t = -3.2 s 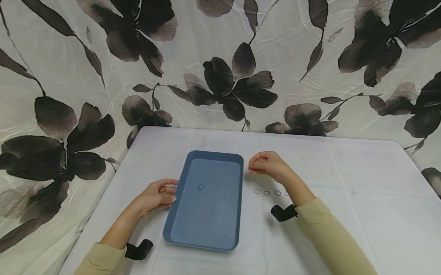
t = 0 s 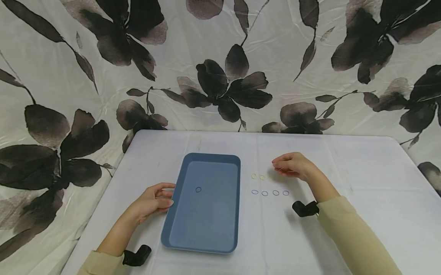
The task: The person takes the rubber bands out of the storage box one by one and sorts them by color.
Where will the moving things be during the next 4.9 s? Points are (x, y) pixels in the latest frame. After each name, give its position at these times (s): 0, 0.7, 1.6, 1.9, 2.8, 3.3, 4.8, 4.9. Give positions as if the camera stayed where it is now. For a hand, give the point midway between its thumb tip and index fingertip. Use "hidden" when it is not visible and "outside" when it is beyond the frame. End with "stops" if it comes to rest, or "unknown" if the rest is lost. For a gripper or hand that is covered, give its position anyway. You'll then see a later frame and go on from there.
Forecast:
purple rubber band: (198, 189) (198, 189) (198, 189) (198, 189) (197, 192) (202, 181) (262, 172) (263, 171)
right hand: (266, 164) (243, 159) (196, 176) (192, 185) (194, 191) (198, 182) (257, 171) (259, 172)

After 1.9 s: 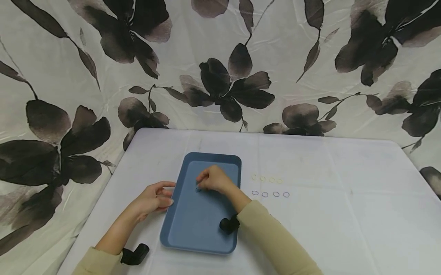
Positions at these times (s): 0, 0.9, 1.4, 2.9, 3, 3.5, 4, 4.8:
purple rubber band: (198, 189) (198, 191) (203, 180) (263, 172) (265, 172) (278, 175) (286, 179) (295, 190)
right hand: (192, 184) (194, 190) (199, 181) (258, 172) (260, 172) (273, 176) (281, 179) (289, 190)

